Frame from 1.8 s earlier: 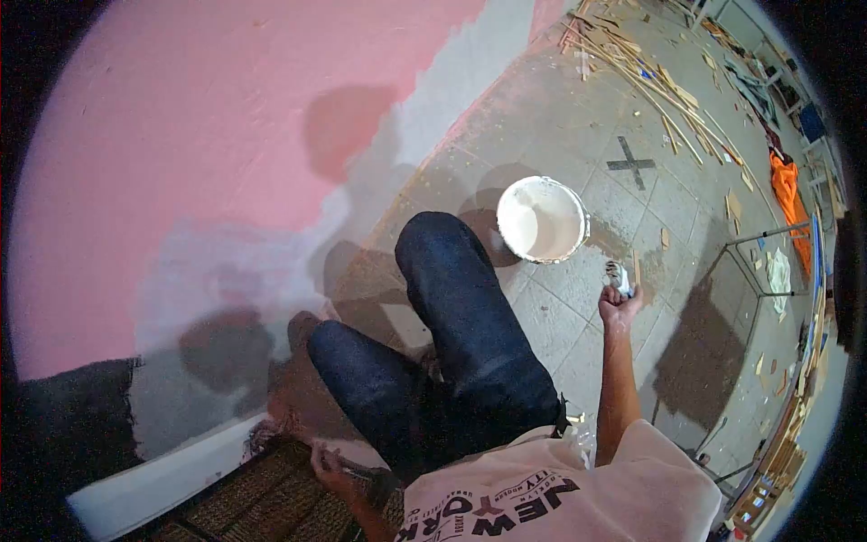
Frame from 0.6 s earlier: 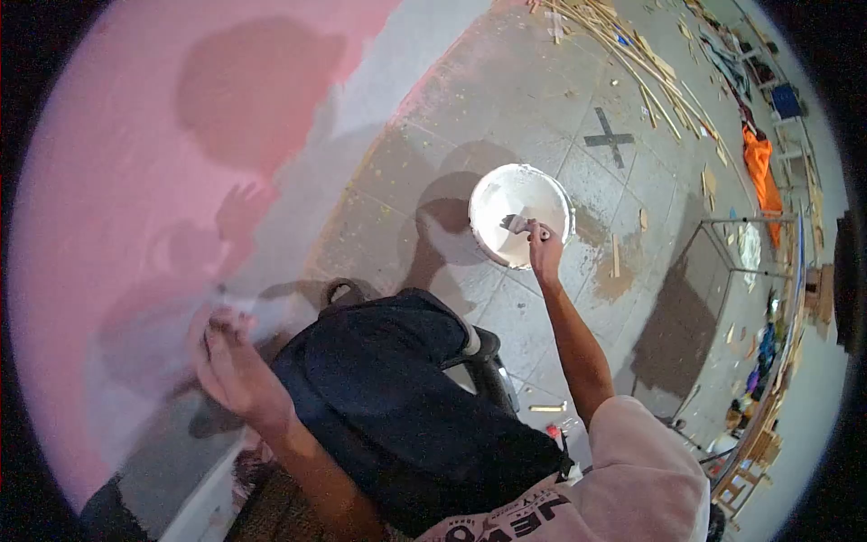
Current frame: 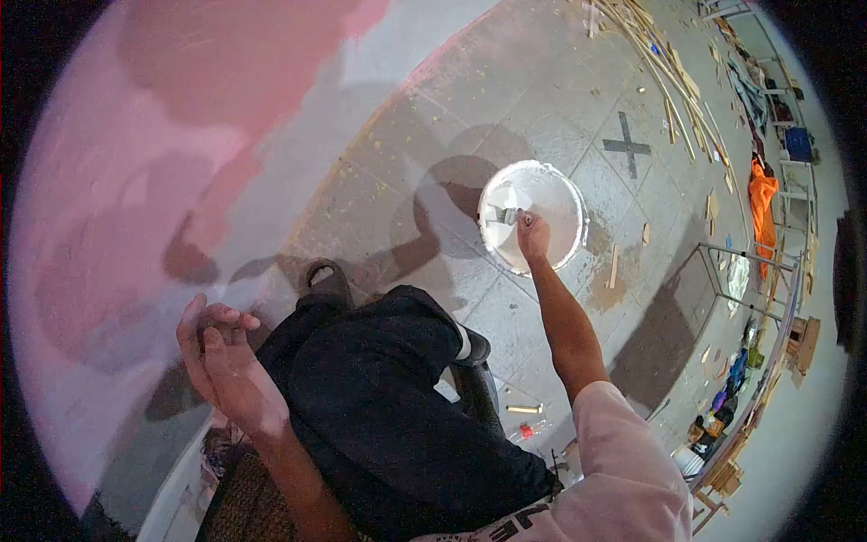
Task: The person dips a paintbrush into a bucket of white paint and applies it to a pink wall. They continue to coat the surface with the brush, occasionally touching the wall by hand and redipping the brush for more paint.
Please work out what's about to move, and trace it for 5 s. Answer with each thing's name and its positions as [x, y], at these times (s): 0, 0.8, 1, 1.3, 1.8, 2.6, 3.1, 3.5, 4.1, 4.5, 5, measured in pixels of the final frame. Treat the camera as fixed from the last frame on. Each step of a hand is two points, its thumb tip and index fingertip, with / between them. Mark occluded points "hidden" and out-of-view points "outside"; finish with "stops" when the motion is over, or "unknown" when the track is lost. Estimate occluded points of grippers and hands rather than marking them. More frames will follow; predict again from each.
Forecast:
paintbrush: [511, 217] [548, 226] [550, 236] [546, 248] [542, 254] [542, 259] [538, 262] [544, 254] [549, 252] [627, 261] [744, 398]
left hand: [205, 335]/[201, 295] [227, 316]/[226, 282] [230, 327]/[230, 294] [219, 336]/[217, 306] [207, 347]/[207, 318] [208, 341]/[207, 313] [208, 340]/[210, 311] [207, 338]/[209, 309] [202, 370]/[200, 332] [184, 488]/[169, 460] unknown
right hand: [518, 212]/[522, 217] [589, 240]/[566, 238] [569, 245]/[555, 245] [549, 262]/[553, 247] [547, 270]/[545, 259] [546, 274]/[545, 260] [544, 273]/[545, 259] [546, 275]/[547, 263] [555, 268]/[547, 261] [606, 308]/[606, 280] [712, 434]/[697, 411]

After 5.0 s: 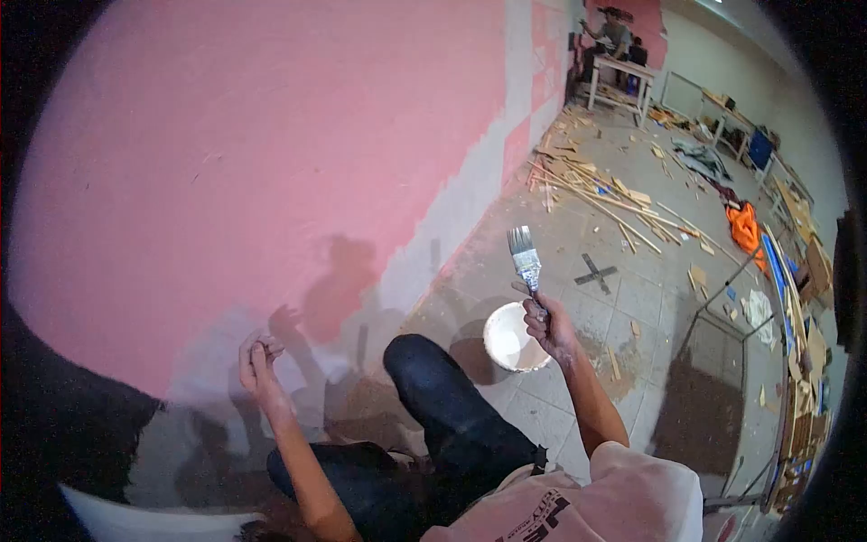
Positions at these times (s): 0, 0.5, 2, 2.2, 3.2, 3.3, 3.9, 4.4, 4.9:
paintbrush: [527, 266] [349, 313] [284, 324] [271, 308] [312, 334] [331, 349] [306, 332] [343, 362] [276, 308]
left hand: [256, 346]/[261, 332] [223, 384]/[222, 375] [236, 369]/[237, 362] [239, 364]/[241, 358] [246, 362]/[249, 356] stops
right hand: [541, 292]/[518, 287] [375, 330]/[367, 308] [302, 334]/[291, 322] [293, 333]/[277, 316] [331, 351]/[318, 339] [347, 360]/[334, 349] [324, 346]/[314, 331] [349, 366]/[349, 363] [294, 328]/[284, 310]

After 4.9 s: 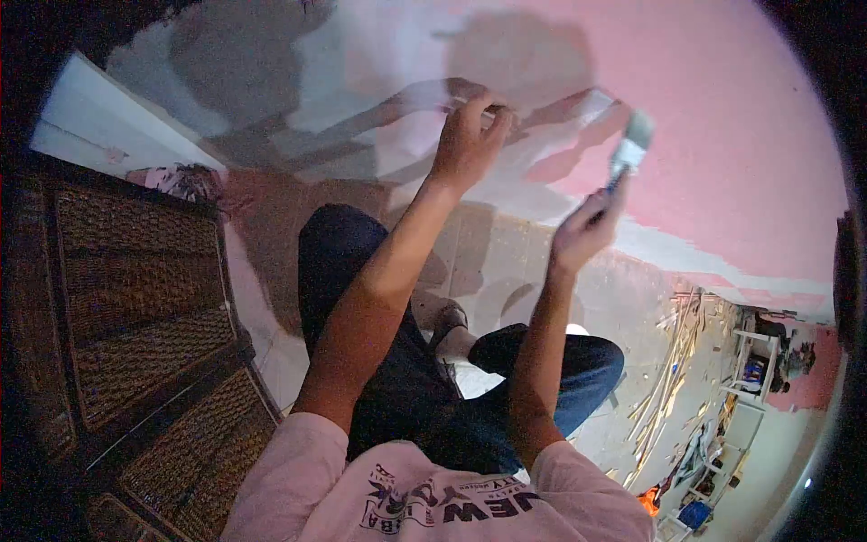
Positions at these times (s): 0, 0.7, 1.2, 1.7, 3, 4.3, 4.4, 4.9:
paintbrush: [627, 156] [718, 131] [517, 213] [671, 103] [715, 122] [511, 206] [504, 202] [631, 235]
left hand: [509, 111]/[512, 111] [508, 107]/[513, 106] [485, 94]/[493, 95] [477, 93]/[483, 90] [463, 89]/[472, 89] [460, 85]/[469, 84] [463, 91]/[474, 88] [491, 113]/[497, 113]
right hand: [605, 192]/[629, 172] [701, 177]/[720, 150] [526, 219]/[523, 208] [655, 146]/[668, 119] [691, 168]/[710, 139] [508, 221]/[510, 208] [511, 209]/[513, 198] [627, 266]/[646, 258]

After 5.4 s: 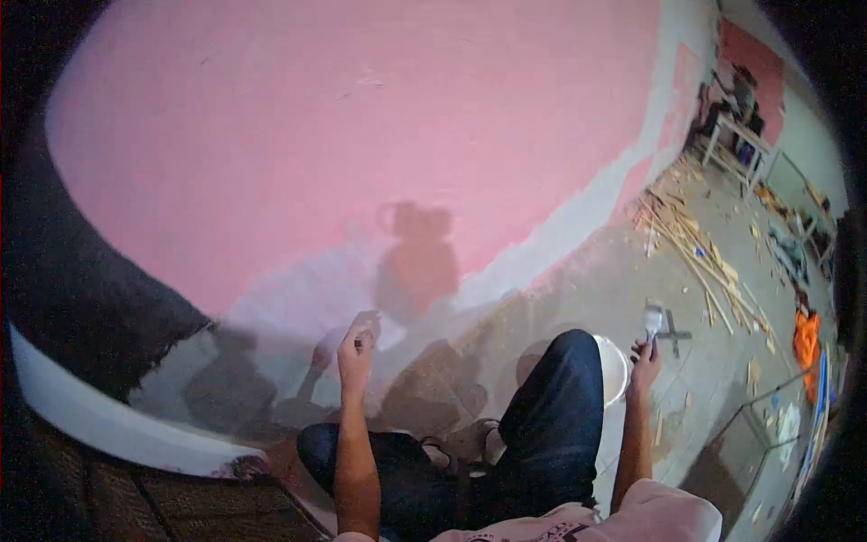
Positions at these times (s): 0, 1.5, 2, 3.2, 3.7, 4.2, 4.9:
paintbrush: [652, 324] [329, 223] [240, 495] [240, 538] [184, 428] [671, 306] [615, 369]
left hand: [367, 334]/[368, 331] [566, 362]/[574, 341] [316, 473]/[294, 469] [314, 499]/[297, 484] [442, 402]/[443, 385] [487, 352]/[495, 344] [567, 330]/[566, 329]
right hand: [647, 343]/[647, 334] [278, 232]/[272, 240] [243, 497]/[247, 503] outside [210, 445]/[213, 458] [665, 330]/[657, 331] [616, 363]/[618, 367]

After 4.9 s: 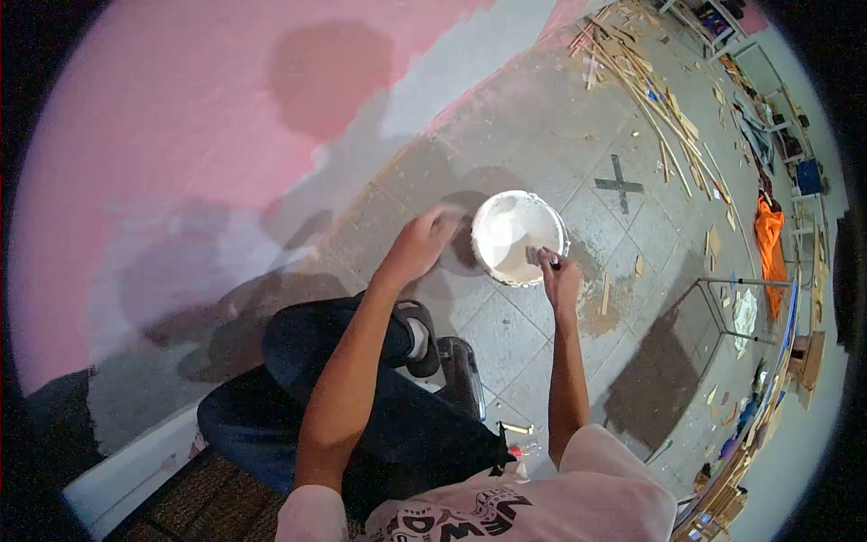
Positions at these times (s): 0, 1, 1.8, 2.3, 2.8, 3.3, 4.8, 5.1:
paintbrush: [542, 257] [497, 241] [526, 249] [521, 261] [519, 269] [518, 259] [518, 270] [519, 272]
left hand: [455, 225]/[456, 217] [420, 181]/[415, 164] [447, 177]/[440, 161] [469, 189]/[461, 173] [470, 198]/[462, 181] [475, 199]/[467, 183] stops
right hand: [543, 251]/[547, 252] [501, 232]/[502, 244] [550, 253]/[542, 249] [532, 264]/[530, 259] [523, 276]/[532, 276] [521, 273]/[531, 274] [520, 274]/[531, 279] [520, 278]/[531, 281]

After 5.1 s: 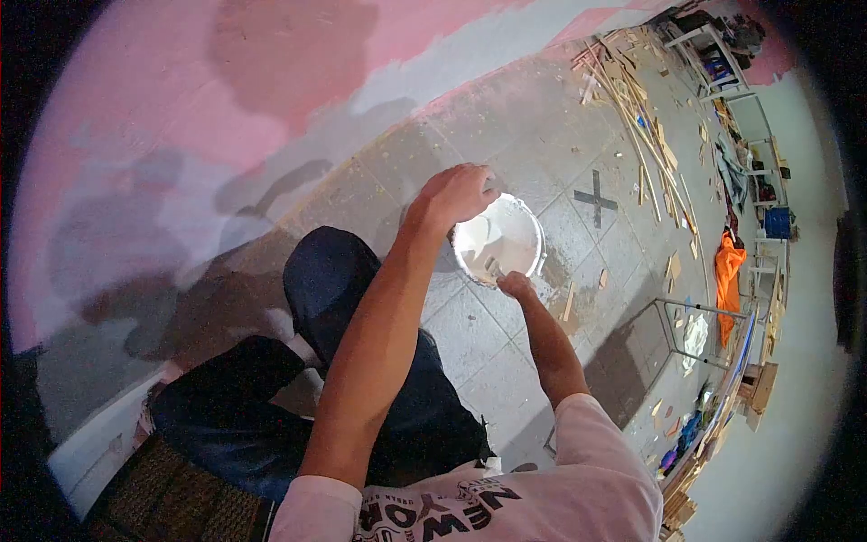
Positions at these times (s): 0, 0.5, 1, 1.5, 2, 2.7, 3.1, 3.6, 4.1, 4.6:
paintbrush: [497, 272] [502, 255] [503, 264] [569, 239] [317, 148] [269, 203] [263, 208] [264, 209] [132, 169] [247, 193]
left hand: [497, 195]/[487, 176] [491, 194]/[483, 175] [478, 195]/[471, 179] [384, 169]/[407, 136] [76, 299]/[67, 264] [110, 236]/[110, 217] [108, 236]/[111, 215] [107, 239]/[110, 220] stops
right hand: [499, 278]/[508, 283] [497, 275]/[506, 279] [508, 276]/[504, 282] [569, 303]/[562, 271] [368, 302]/[350, 203] [284, 203]/[283, 210] [285, 218]/[285, 228] [283, 217]/[280, 224] [168, 208]/[143, 179] [266, 210]/[254, 196]

